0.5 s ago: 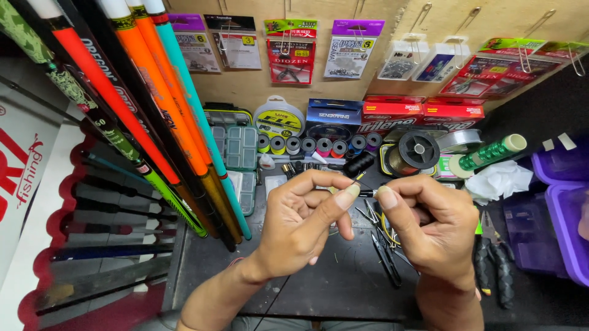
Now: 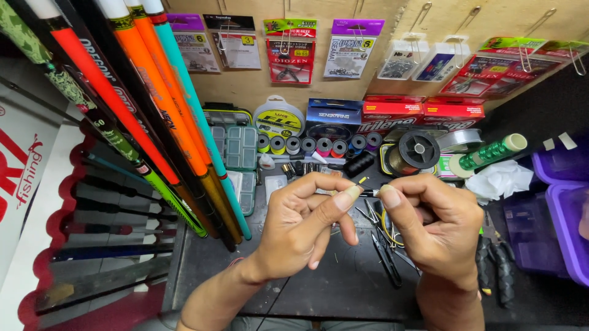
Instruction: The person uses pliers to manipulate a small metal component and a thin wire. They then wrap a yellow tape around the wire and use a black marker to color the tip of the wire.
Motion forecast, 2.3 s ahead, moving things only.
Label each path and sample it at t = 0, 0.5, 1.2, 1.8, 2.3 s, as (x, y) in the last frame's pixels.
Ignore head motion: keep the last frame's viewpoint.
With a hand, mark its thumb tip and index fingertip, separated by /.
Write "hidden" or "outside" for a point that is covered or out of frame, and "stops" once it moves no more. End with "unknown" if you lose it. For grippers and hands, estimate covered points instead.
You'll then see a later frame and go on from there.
left hand: (347, 197)/(356, 195) (339, 192)/(356, 191) (339, 193)/(357, 198) (338, 188)/(356, 198) (344, 193)/(348, 186)

